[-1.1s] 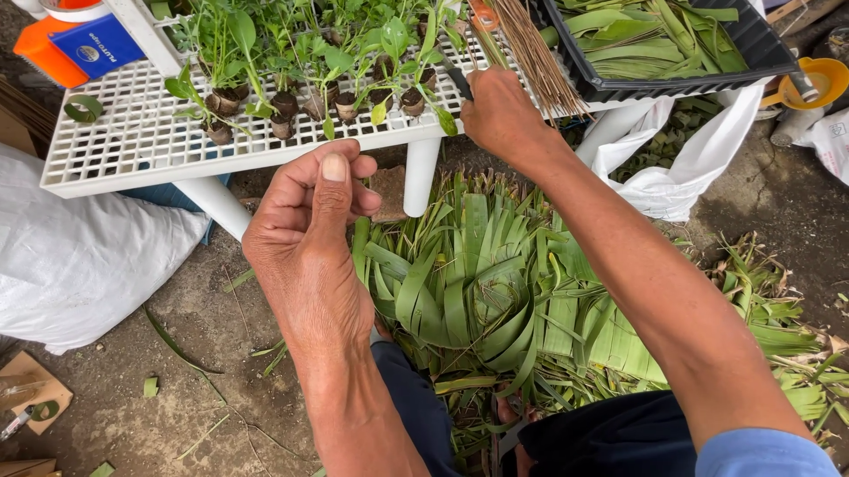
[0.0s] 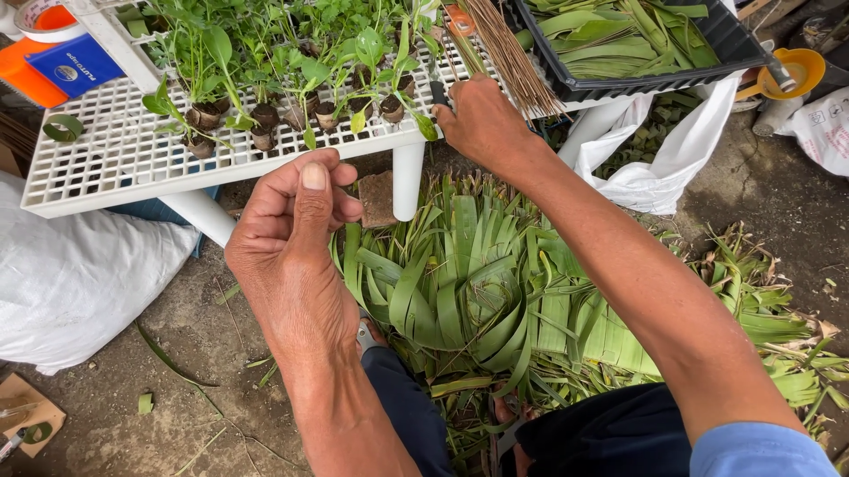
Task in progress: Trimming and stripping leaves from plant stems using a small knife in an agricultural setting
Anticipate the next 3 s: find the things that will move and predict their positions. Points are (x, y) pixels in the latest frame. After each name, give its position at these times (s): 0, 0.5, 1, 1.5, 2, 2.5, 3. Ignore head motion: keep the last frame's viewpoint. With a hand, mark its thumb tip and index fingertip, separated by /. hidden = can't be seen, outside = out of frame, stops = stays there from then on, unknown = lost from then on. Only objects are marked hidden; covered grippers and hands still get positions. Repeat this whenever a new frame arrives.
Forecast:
left hand: (315, 167)/(330, 157) (312, 167)/(326, 157) (295, 167)/(309, 158) (296, 157)/(313, 148) (283, 163)/(302, 152) (299, 159)/(317, 150) (310, 158)/(326, 147)
right hand: (434, 111)/(454, 118) (437, 112)/(457, 112) (560, 27)/(558, 32) (520, 66)/(514, 89) (506, 67)/(507, 79) (506, 88)/(502, 85) (489, 82)/(492, 79)

